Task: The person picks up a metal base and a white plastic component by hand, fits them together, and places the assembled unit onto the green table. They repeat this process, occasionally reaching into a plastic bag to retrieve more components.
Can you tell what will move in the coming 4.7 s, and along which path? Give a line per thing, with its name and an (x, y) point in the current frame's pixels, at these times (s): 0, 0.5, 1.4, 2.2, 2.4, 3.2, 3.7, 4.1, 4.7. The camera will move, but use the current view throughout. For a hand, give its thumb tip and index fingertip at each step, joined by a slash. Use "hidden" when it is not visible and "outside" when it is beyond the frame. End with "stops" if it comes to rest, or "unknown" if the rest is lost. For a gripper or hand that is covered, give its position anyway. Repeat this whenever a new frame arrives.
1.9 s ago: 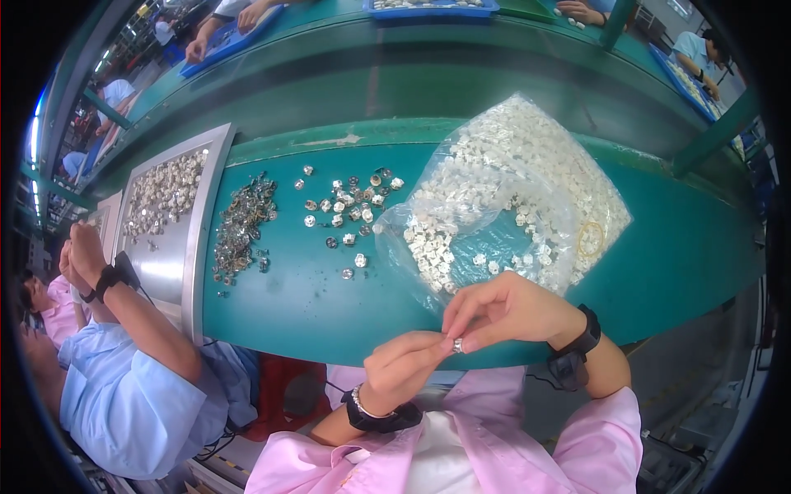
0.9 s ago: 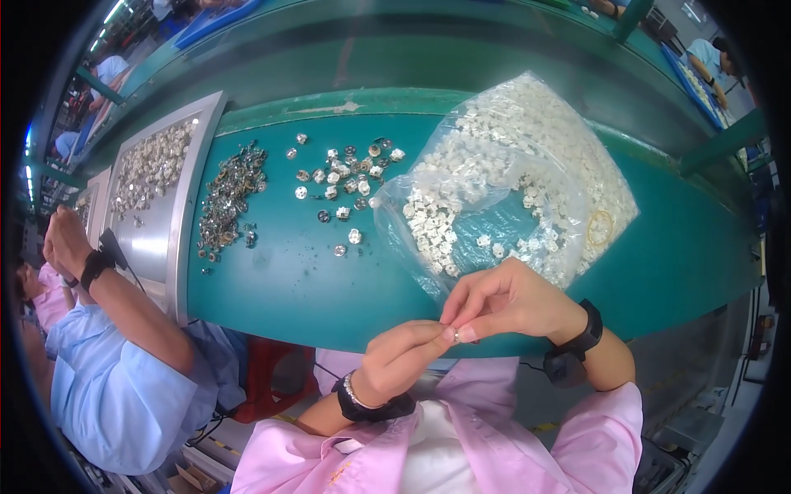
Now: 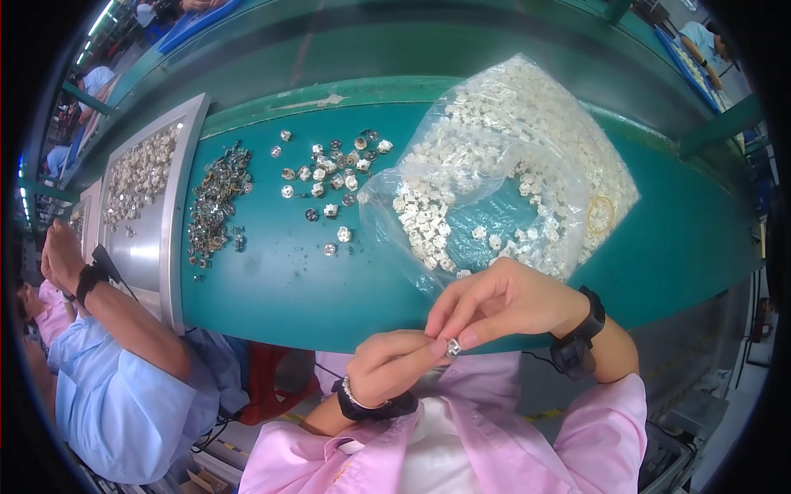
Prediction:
metal base with white plastic insert: (454, 348) (437, 331) (431, 332) (332, 247) stops
white plastic component: hidden hidden hidden hidden hidden (505, 243) (504, 232) stops
left hand: (441, 351)/(443, 343) (435, 336)/(433, 311) (426, 333)/(422, 321) (324, 261)/(327, 244) (261, 258)/(254, 236) (230, 264)/(224, 257) (279, 266)/(274, 256) (299, 267)/(296, 248) (287, 251)/(292, 231)
right hand: (466, 346)/(445, 337) (450, 337)/(448, 319) (439, 333)/(435, 322) (494, 251)/(496, 219) (495, 260)/(495, 239) (495, 251)/(502, 241) (496, 243)/(505, 229) (499, 241)/(502, 222) (498, 238)/(501, 222)

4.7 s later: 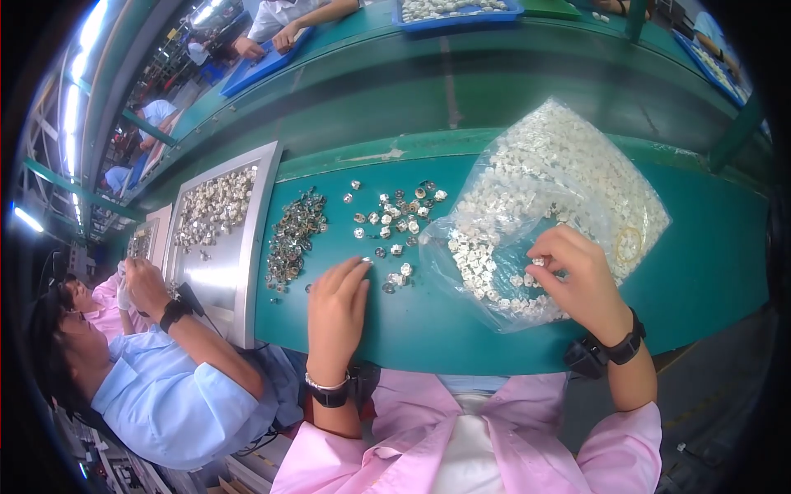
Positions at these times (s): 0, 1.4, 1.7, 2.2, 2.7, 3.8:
metal base with white plastic insert: (397, 279) (398, 297) (393, 289) (411, 283) (420, 321) (425, 298)
white plastic component: (538, 262) (537, 267) (534, 269) (529, 274) stops
left hand: (357, 283)/(363, 266) (402, 307)/(391, 292) (400, 299)/(390, 282) (409, 297)/(403, 277) (422, 328)/(414, 310) (394, 285)/(386, 266)

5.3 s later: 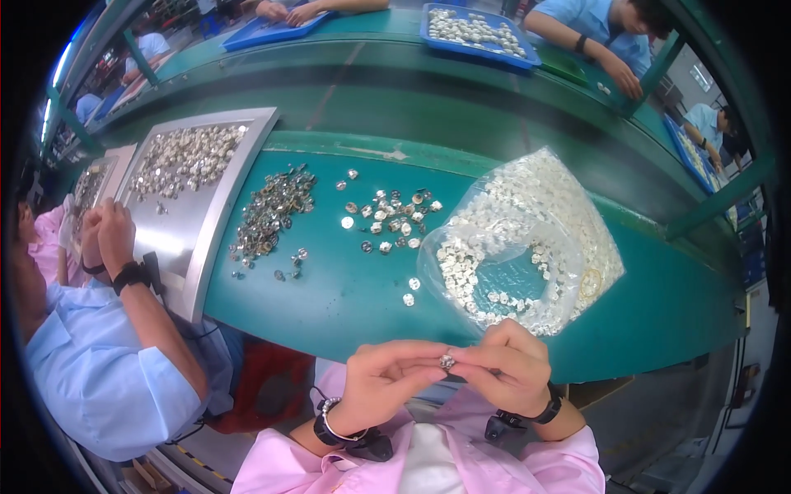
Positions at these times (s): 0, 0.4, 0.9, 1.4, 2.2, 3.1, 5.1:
white plastic component: (449, 359) (440, 371) (449, 380) (440, 374) (426, 365) (423, 364) (430, 369)
round metal base: (445, 363) (430, 377) (438, 385) (436, 386) (419, 369) (415, 366) (428, 373)
left hand: (437, 372)/(442, 348) (435, 386)/(435, 360) (446, 388)/(449, 367) (432, 391)/(438, 372) (413, 370)/(434, 344) (405, 353)/(431, 349) (434, 385)/(414, 357)
right hand: (450, 375)/(455, 354) (444, 379)/(442, 363) (411, 405)/(417, 330) (397, 401)/(393, 340) (415, 395)/(419, 325) (437, 361)/(427, 345) (451, 369)/(441, 360)

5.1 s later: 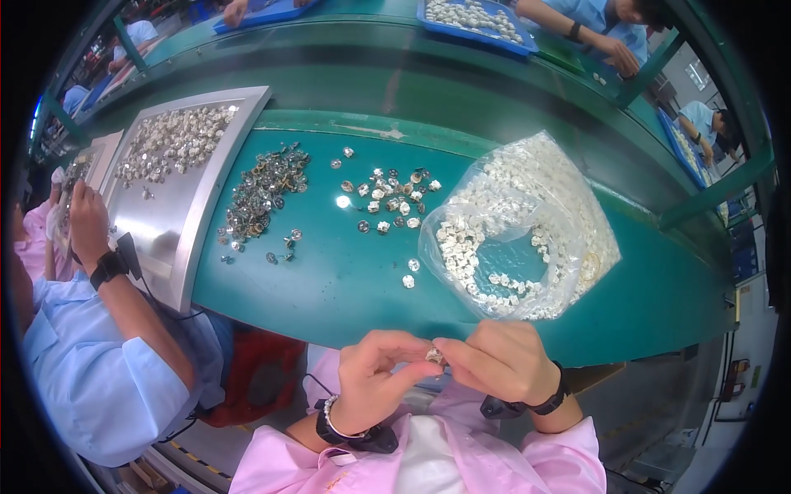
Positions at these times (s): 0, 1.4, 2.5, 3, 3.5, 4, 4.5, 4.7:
round metal base: hidden (280, 252) (397, 310) (456, 313) (455, 309) (458, 301) (459, 310) (459, 312)
white plastic component: hidden (487, 257) (478, 286) (486, 296) (481, 292) (483, 286) (471, 302) (470, 305)
left hand: (439, 371)/(417, 342) (293, 253)/(286, 241) (394, 312)/(389, 298) (448, 324)/(458, 302) (448, 320)/(454, 296) (450, 313)/(451, 292) (451, 318)/(454, 303) (451, 321)/(454, 305)
right hand: (455, 354)/(446, 344) (488, 263)/(487, 249) (480, 300)/(479, 278) (489, 313)/(485, 283) (487, 307)/(481, 285) (486, 306)/(486, 280) (480, 316)/(482, 303) (479, 317)/(479, 305)

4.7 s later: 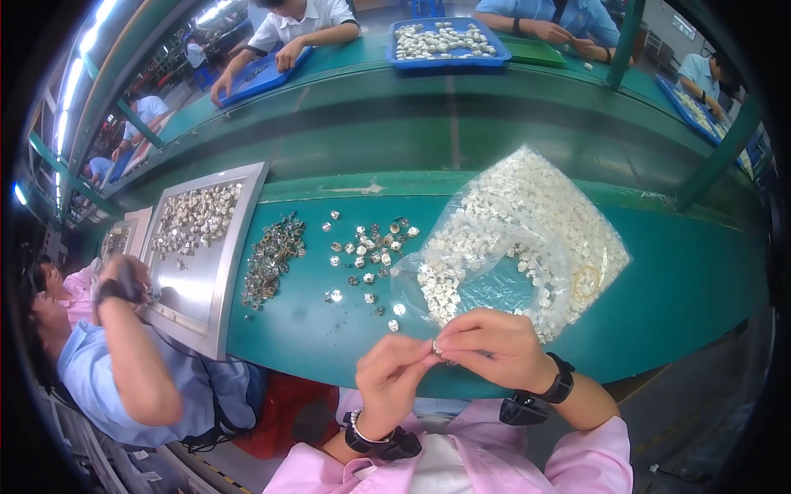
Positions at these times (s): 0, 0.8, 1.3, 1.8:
left hand: (431, 358)/(428, 344) (418, 347)/(430, 341) stops

